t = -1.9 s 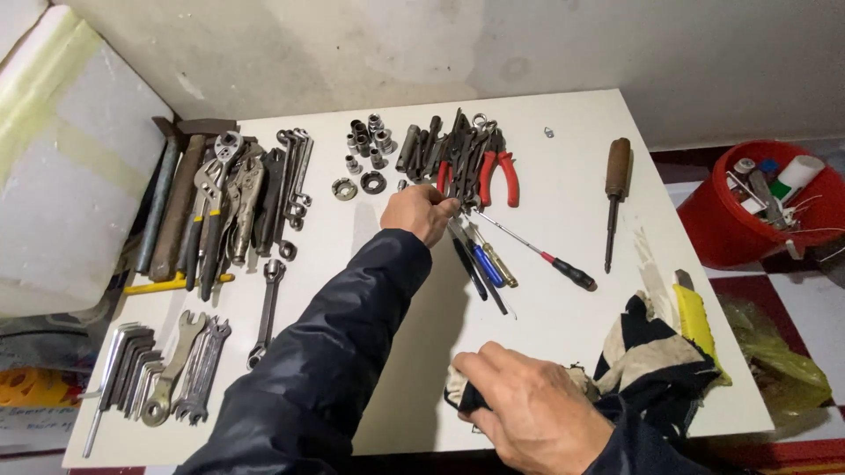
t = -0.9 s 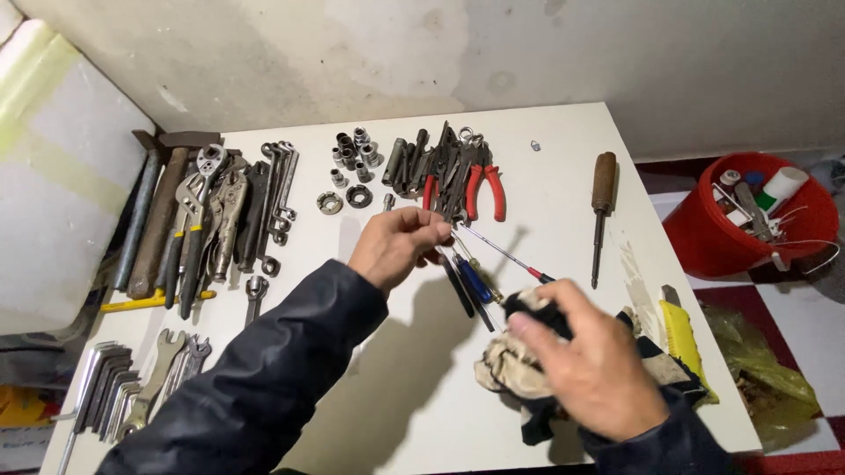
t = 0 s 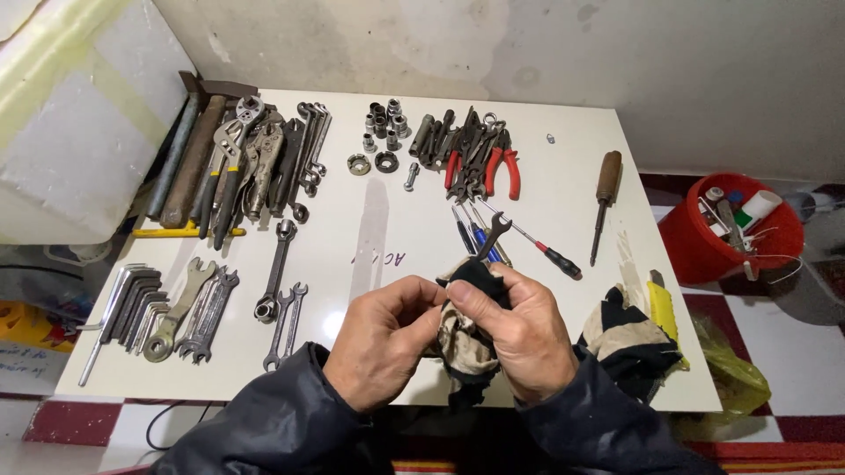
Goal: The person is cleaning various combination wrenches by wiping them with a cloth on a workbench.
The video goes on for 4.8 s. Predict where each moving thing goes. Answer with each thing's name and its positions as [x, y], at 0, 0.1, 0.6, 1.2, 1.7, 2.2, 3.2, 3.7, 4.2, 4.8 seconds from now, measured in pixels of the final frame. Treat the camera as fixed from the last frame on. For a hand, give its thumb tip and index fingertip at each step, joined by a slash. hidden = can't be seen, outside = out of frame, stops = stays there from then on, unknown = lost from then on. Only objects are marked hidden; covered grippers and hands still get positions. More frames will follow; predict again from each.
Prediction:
black and beige striped cloth: [469, 330] [474, 328] [469, 328] [477, 333] [524, 294] [506, 292] [462, 354] [501, 287] [512, 282] [506, 314]
small dark open-end wrench: [478, 257] [482, 254] [482, 254] [481, 257] [468, 269] [472, 296] [414, 271] [434, 283] [477, 294] [459, 294]
left hand: [441, 309]/[451, 313] [446, 304]/[452, 313] [442, 304]/[445, 313] [449, 307]/[451, 315] [444, 308]/[444, 314] [450, 317]/[447, 329] [423, 261]/[429, 256] [437, 276]/[456, 271] [471, 313]/[487, 316] [449, 300]/[454, 294]
right hand: [454, 285]/[459, 297] [461, 277]/[459, 281] [455, 285]/[462, 295] [462, 284]/[464, 288] [540, 227]/[525, 232] [512, 243]/[502, 235] [446, 302]/[449, 318] [510, 237]/[522, 237] [524, 226]/[536, 215] [487, 272]/[489, 269]

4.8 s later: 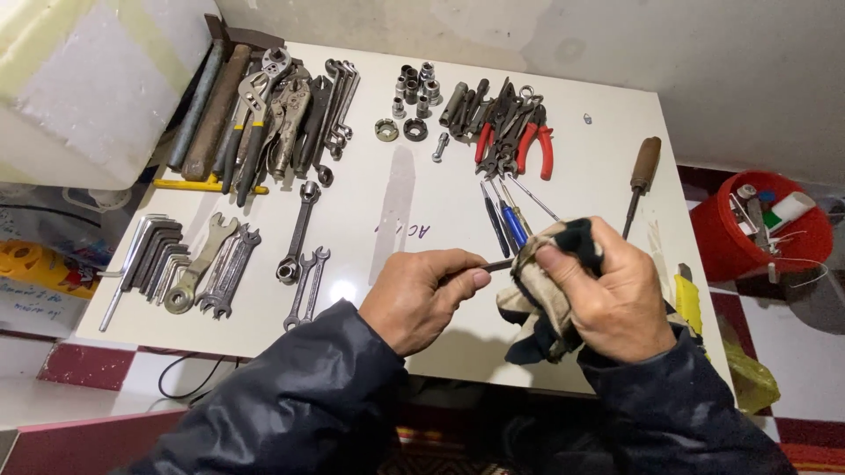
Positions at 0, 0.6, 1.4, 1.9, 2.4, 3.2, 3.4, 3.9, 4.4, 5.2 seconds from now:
black and beige striped cloth: [549, 290] [543, 317] [510, 298] [522, 297] [541, 281] [520, 310] [537, 290] [547, 304] [554, 313] [501, 295]
small dark open-end wrench: [496, 267] [486, 270] [533, 235] [535, 239] [524, 249] [536, 241] [540, 233] [367, 185] [239, 267] [240, 261]
left hand: [486, 272]/[490, 267] [463, 267]/[467, 267] [490, 269]/[504, 265] [492, 266]/[501, 274] [503, 263]/[509, 282] [499, 266]/[504, 281] [509, 263]/[514, 279] [340, 229]/[343, 226] [218, 296]/[214, 297] [220, 279]/[208, 284]
right hand: [533, 245]/[535, 243] [534, 243]/[539, 262] [505, 237]/[498, 251] [507, 230]/[496, 234] [552, 209]/[532, 216] [510, 242]/[497, 246] [531, 225]/[513, 231] unknown

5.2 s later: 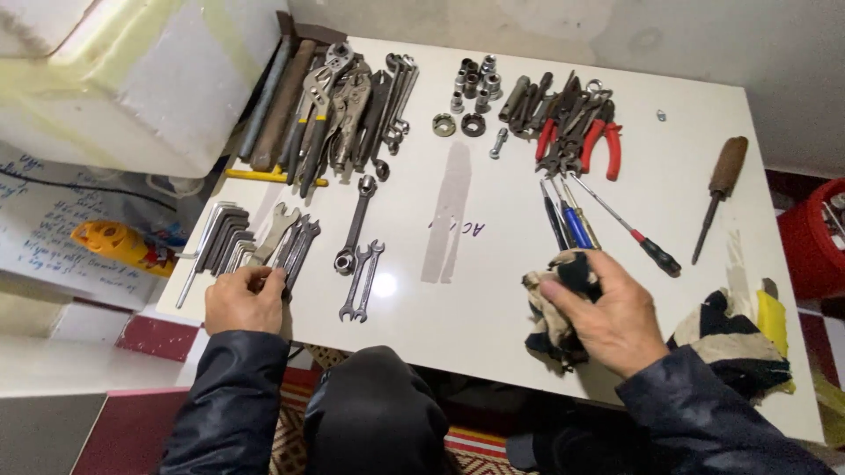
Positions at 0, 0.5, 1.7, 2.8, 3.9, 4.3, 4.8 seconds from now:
black and beige striped cloth: [560, 306] [511, 325] [523, 334] [534, 329] [594, 265] [599, 269] [575, 244]
larger dark open-end wrench: hidden hidden hidden hidden [592, 196] [596, 205] [571, 220]
left hand: [281, 271]/[269, 275] [464, 187]/[445, 191] [564, 133]/[553, 139] [593, 143]/[558, 147] [551, 221]/[553, 237] [570, 242]/[571, 251] [555, 245]/[557, 259]
right hand: [540, 287]/[558, 262] [518, 354]/[511, 303] [520, 356]/[528, 358] [521, 338]/[520, 331] [589, 222]/[574, 203] [590, 212]/[585, 210] [591, 232]/[587, 203]

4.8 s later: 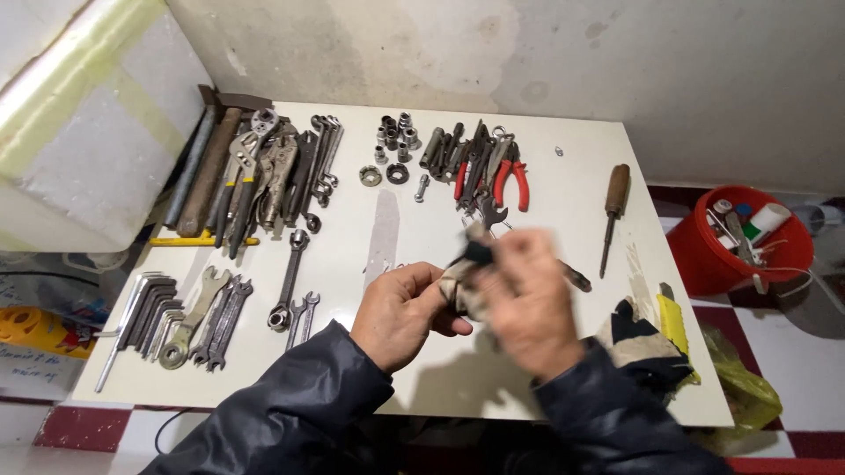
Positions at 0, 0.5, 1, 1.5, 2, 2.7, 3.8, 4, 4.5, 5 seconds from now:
black and beige striped cloth: [469, 277] [479, 317] [514, 299] [525, 324] [522, 283] [522, 283] [508, 286] [534, 285] [491, 263] [483, 261]
larger dark open-end wrench: [469, 255] [469, 269] [482, 298] [492, 318] [494, 295] [501, 301] [495, 299] [488, 291] [489, 286] [480, 283]
left hand: [456, 279]/[463, 291] [458, 293]/[466, 303] [468, 302]/[475, 309] [491, 330]/[484, 339] [480, 319]/[468, 319] [505, 318]/[506, 336] [502, 317]/[504, 328] [492, 308]/[496, 315] [498, 295]/[501, 301] [485, 288]/[490, 297]
right hand: [479, 265]/[475, 240] [490, 262]/[488, 250] [512, 255]/[530, 226] [510, 267]/[502, 261] [529, 244]/[527, 225] [524, 243]/[518, 242] [501, 250]/[503, 225] [561, 229]/[565, 210] [492, 256]/[501, 213] [517, 265]/[494, 238]

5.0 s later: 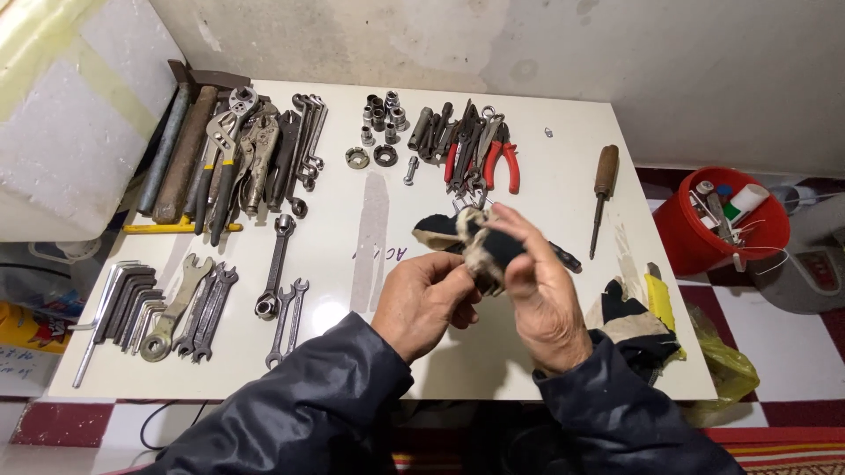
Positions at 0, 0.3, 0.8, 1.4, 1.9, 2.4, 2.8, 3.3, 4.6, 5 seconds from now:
black and beige striped cloth: [478, 244] [472, 256] [525, 237] [499, 249] [505, 248] [538, 232] [520, 238] [480, 287] [519, 283] [502, 291]
larger dark open-end wrench: [473, 268] [469, 274] [480, 258] [486, 276] [495, 282] [477, 273] [486, 271] [474, 260] [484, 276] [472, 231]
left hand: [478, 272]/[483, 281] [486, 284]/[482, 299] [488, 287]/[486, 297] [496, 303]/[492, 305] [504, 308]/[502, 311] [476, 281]/[491, 277] [480, 284]/[500, 265] [474, 274]/[489, 271] [470, 287]/[488, 273] [471, 257]/[464, 244]
right hand: [514, 248]/[487, 221] [474, 256]/[486, 219] [541, 217]/[559, 202] [501, 227]/[510, 210] [513, 220]/[519, 222] [583, 200]/[567, 192] [527, 217]/[530, 205] [473, 261]/[483, 245] [526, 231]/[517, 223] [516, 228]/[520, 226]

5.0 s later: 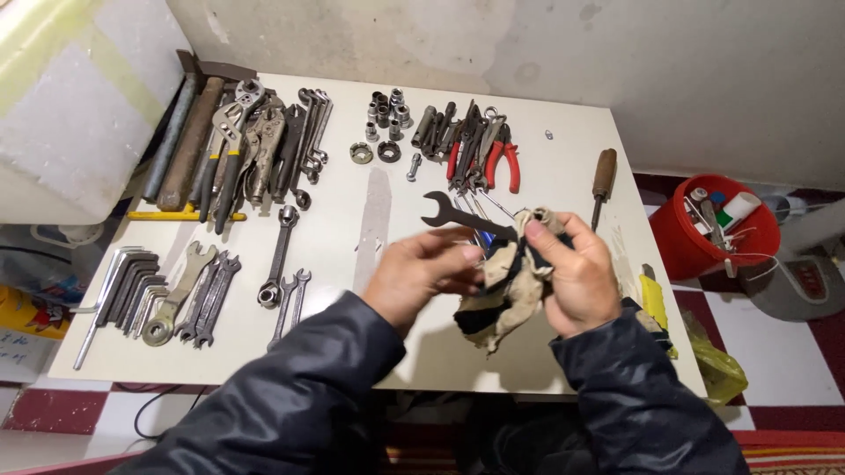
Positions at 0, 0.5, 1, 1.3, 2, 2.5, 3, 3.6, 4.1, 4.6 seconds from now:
black and beige striped cloth: [508, 284] [503, 278] [496, 269] [488, 276] [508, 250] [548, 219] [527, 229] [522, 245] [468, 224] [472, 266]
larger dark open-end wrench: [481, 224] [433, 212] [476, 249] [469, 249] [483, 261] [485, 260] [500, 263] [495, 272] [444, 253] [449, 259]
left hand: [479, 249]/[471, 238] [446, 220]/[462, 235] [468, 247]/[486, 270] [473, 261]/[484, 263] [485, 270]/[497, 269] [485, 273]/[498, 270] [489, 283]/[492, 283] [487, 287]/[489, 278] [455, 241]/[470, 240] [455, 250]/[463, 257]
right hand: [525, 222]/[528, 221] [511, 236]/[517, 229] [494, 235]/[498, 217] [479, 247]/[478, 230] [502, 229]/[505, 215] [587, 198]/[577, 180] [565, 191]/[558, 189] [542, 195]/[547, 198] [455, 285]/[454, 245] [487, 266]/[500, 228]

